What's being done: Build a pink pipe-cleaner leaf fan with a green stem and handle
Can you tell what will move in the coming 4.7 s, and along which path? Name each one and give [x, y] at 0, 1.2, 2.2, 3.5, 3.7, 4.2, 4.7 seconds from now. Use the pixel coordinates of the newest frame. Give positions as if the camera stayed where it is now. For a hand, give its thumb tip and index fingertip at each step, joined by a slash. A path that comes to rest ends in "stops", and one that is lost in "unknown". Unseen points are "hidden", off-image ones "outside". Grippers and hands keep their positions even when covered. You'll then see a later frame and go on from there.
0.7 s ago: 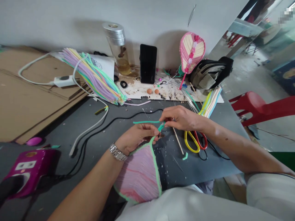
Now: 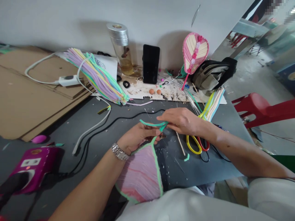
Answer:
teal-green pipe cleaner: [158, 125] [158, 130] [160, 129] [158, 131] stops
right hand: [166, 125]/[160, 123] [168, 121]/[161, 126] [166, 123]/[164, 127] [166, 125]/[169, 131] stops

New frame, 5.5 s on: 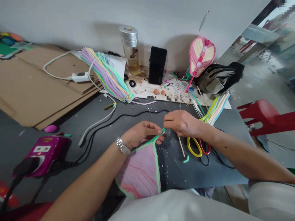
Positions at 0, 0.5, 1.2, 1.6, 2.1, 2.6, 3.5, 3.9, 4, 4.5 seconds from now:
teal-green pipe cleaner: [160, 134] [162, 131] [165, 127] [164, 128] [165, 127] [166, 127] [168, 129] [171, 128] [170, 128] [169, 131]
right hand: [171, 125]/[169, 130] [158, 137]/[159, 138] [165, 143]/[164, 144] [171, 136]/[169, 137] [166, 137]/[167, 139] [170, 132]/[170, 137] [168, 131]/[165, 126] [165, 136]/[166, 132] [166, 136]/[166, 131] [165, 136]/[163, 131]

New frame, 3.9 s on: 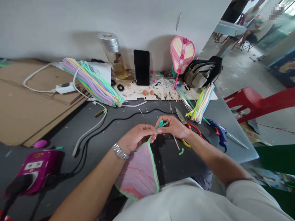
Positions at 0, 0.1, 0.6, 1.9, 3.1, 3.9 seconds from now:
right hand: [156, 132]/[157, 129] [157, 133]/[157, 128] [157, 132]/[154, 129] [161, 123]/[160, 124] [161, 119]/[155, 123] [159, 125]/[158, 122]

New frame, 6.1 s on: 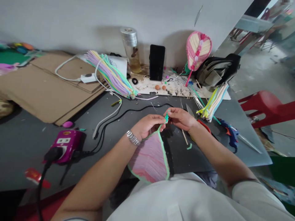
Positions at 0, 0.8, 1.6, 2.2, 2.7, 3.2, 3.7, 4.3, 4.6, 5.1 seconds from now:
pink leaf fan with green rim: [150, 158] [150, 158] [151, 156] [152, 154] [152, 153] [152, 154] [151, 155] [155, 157] [157, 153] [155, 155]
teal-green pipe cleaner: [166, 118] [164, 115] [164, 111] [163, 108] [162, 109] [162, 110] [162, 111] [163, 112] [164, 111] [170, 112]
left hand: [169, 121]/[165, 124] [165, 119]/[163, 122] [167, 117]/[163, 119] [165, 115]/[161, 118] [166, 115]/[162, 118] [166, 116]/[162, 120] [166, 119]/[160, 120] [165, 120]/[159, 123] [165, 121]/[160, 122] [170, 122]/[165, 121]
right hand: [169, 113]/[167, 116] [162, 109]/[169, 114] [163, 110]/[165, 112] [165, 117]/[163, 112] [162, 115]/[163, 114] [162, 116]/[164, 115] [162, 117]/[164, 115] [162, 118]/[163, 117] [162, 116]/[163, 116] [170, 120]/[167, 118]

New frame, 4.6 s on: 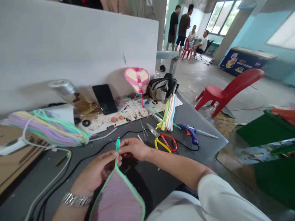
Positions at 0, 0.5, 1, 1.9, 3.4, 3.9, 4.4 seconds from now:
pink leaf fan with green rim: [118, 200] [113, 205] [102, 208] outside outside outside outside
teal-green pipe cleaner: [118, 145] [123, 144] [123, 143] [117, 155] hidden hidden [124, 166]
left hand: [121, 155]/[118, 157] [124, 155]/[123, 154] [121, 152]/[121, 153] [121, 160]/[116, 163] [119, 173]/[122, 174] [121, 174]/[120, 179] [122, 172]/[119, 176]
right hand: [114, 153]/[120, 150] [119, 155]/[123, 150] [119, 150]/[124, 147] [120, 154]/[117, 154] [122, 170]/[125, 173] [122, 170]/[125, 175] [128, 163]/[128, 162]

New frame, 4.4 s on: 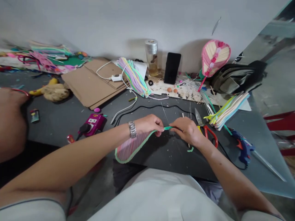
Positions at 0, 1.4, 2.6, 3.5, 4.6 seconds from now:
pink leaf fan with green rim: [132, 145] [133, 147] [139, 133] [144, 114] [142, 140]
teal-green pipe cleaner: [167, 128] hidden [140, 98] hidden [164, 100]
left hand: [165, 130]/[162, 132] [168, 134]/[164, 131] [143, 103]/[140, 104] [144, 85]/[145, 87] [163, 108]/[160, 107]
right hand: [171, 128]/[170, 127] [169, 128]/[168, 133] [151, 94]/[151, 95] [153, 96]/[153, 97] unknown

